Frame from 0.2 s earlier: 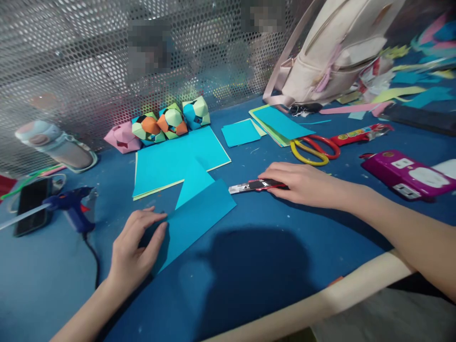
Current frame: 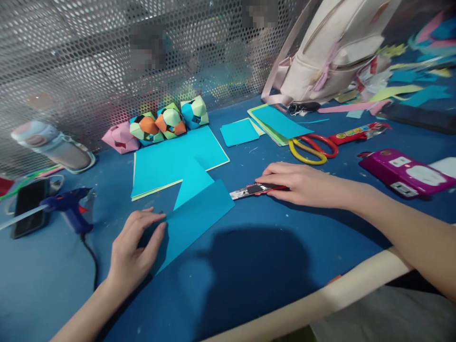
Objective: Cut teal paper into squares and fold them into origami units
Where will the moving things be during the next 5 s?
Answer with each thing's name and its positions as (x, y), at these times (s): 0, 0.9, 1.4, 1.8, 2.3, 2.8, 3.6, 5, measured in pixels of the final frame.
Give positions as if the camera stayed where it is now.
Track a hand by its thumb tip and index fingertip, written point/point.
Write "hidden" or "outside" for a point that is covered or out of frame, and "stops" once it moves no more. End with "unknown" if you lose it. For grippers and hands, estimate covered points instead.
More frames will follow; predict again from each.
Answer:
red utility knife: (265, 189) (270, 193) (269, 196) (269, 199) (269, 203) (267, 207) (261, 212) (248, 225)
left hand: (161, 224)/(165, 219) (185, 235)/(202, 219) (189, 236)/(202, 219) stops
right hand: (268, 190)/(255, 186) (273, 193)/(257, 192) (272, 196)/(256, 191) (272, 198)/(257, 193) (271, 201)/(257, 194) (270, 205)/(255, 197) (265, 209)/(251, 200) (258, 218)/(243, 210)

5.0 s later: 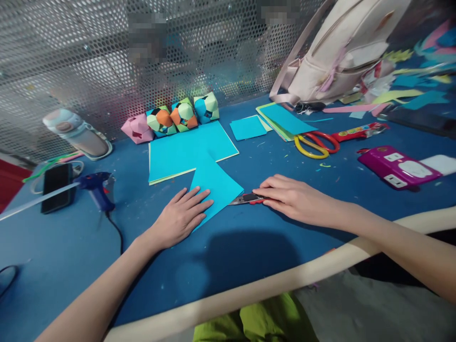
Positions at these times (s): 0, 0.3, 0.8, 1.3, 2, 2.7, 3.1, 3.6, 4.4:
red utility knife: (261, 198) (258, 200) (253, 204) (247, 208) (236, 216) (225, 223) (220, 228) (210, 234) (202, 241)
right hand: (266, 201)/(252, 195) (263, 204)/(249, 198) (258, 207)/(244, 201) (253, 211)/(240, 206) (244, 219)/(232, 211) (237, 224)/(224, 217) (230, 229)/(218, 221) (223, 235)/(213, 227) (215, 240)/(204, 233)

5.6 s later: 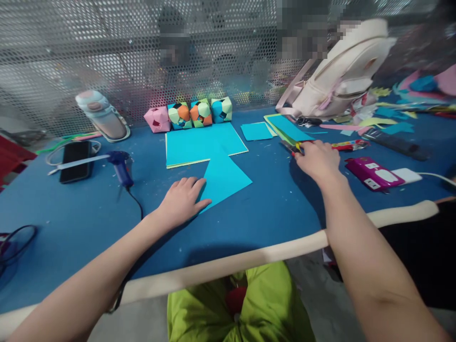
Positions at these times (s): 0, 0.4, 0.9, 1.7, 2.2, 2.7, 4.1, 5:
teal paper sheet: (223, 180) (215, 176) (219, 181) (223, 175) (224, 171) (227, 168) (235, 181) (231, 193)
red utility knife: (298, 152) (306, 161) stops
teal paper strip: (224, 187) (221, 186) (266, 127) (296, 126) stops
left hand: (208, 200)/(205, 182) (197, 184)/(204, 170) (199, 178)/(202, 168) (217, 206)/(213, 181) (203, 187)/(207, 184) (188, 174)/(190, 179) (203, 179)/(201, 174) (198, 180)/(200, 178)
right hand: (296, 154)/(299, 150) (256, 163)/(252, 159) (288, 132)/(297, 138) (302, 137)/(301, 133) (280, 136)/(276, 137) (253, 156)/(252, 147) (255, 163)/(253, 154) (252, 176)/(254, 173)

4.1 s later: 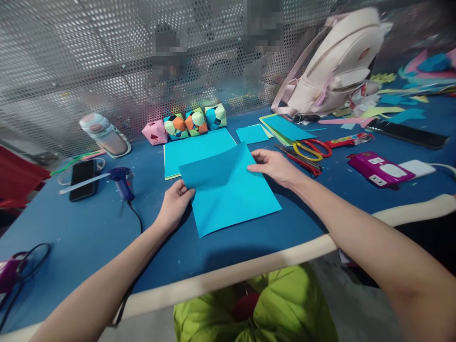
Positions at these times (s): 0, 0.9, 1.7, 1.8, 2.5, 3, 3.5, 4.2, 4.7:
teal paper sheet: (229, 189) (226, 202) (216, 203) (216, 203) (215, 205) (217, 204) (216, 203) (207, 193) (208, 189)
left hand: (198, 189)/(196, 185) (193, 191)/(196, 188) (187, 185)/(186, 183) (187, 184)/(186, 182) (195, 195)/(195, 187) (200, 222)/(200, 215) (203, 217)/(201, 221) (195, 198)/(191, 206) (206, 206)/(204, 213)
right hand: (248, 170)/(246, 160) (244, 184)/(247, 180) (247, 201)/(229, 198) (250, 202)/(228, 201) (249, 202)/(231, 207) (250, 201)/(232, 206) (250, 202)/(232, 206) (250, 188)/(230, 174) (233, 201)/(229, 197)

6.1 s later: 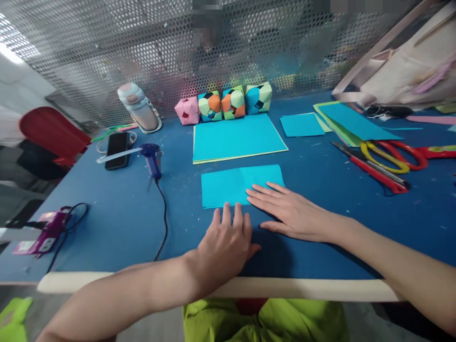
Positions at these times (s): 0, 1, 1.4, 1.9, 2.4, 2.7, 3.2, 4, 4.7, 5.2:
left hand: (255, 246)/(246, 216) (249, 243)/(238, 215) (253, 242)/(238, 215) (255, 244)/(240, 213) (261, 251)/(252, 209) (260, 252)/(252, 210) (255, 249)/(252, 211) (250, 241)/(252, 207) (260, 243)/(246, 204) (263, 246)/(244, 208)
right hand: (260, 227)/(244, 201) (263, 230)/(246, 201) (263, 228)/(246, 201) (263, 228)/(245, 201) (261, 229)/(245, 202) (260, 230)/(245, 200) (288, 176)/(274, 177) (276, 196)/(272, 199) (248, 227)/(232, 194) (242, 214)/(223, 193)

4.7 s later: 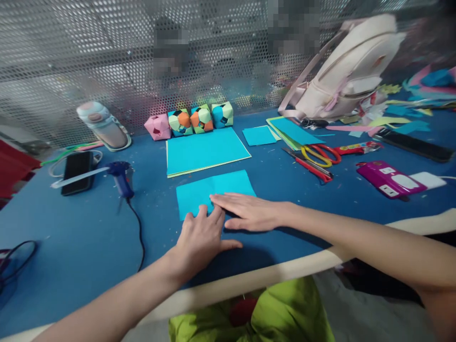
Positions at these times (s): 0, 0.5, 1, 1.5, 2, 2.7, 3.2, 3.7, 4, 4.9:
left hand: (237, 244)/(221, 210) (240, 246)/(220, 214) (243, 248)/(222, 210) (244, 248)/(222, 211) (240, 245)/(221, 209) (243, 246)/(221, 209) (244, 247)/(222, 210) (242, 245)/(224, 210) (228, 226)/(207, 216) (185, 178)/(187, 182)
right hand: (223, 230)/(208, 202) (217, 218)/(199, 203) (210, 202)/(195, 190) (182, 211)/(175, 198) (200, 206)/(190, 187) (208, 201)/(196, 185) (202, 202)/(191, 184) (238, 193)/(233, 171) (236, 190)/(229, 175) (246, 187)/(241, 186)

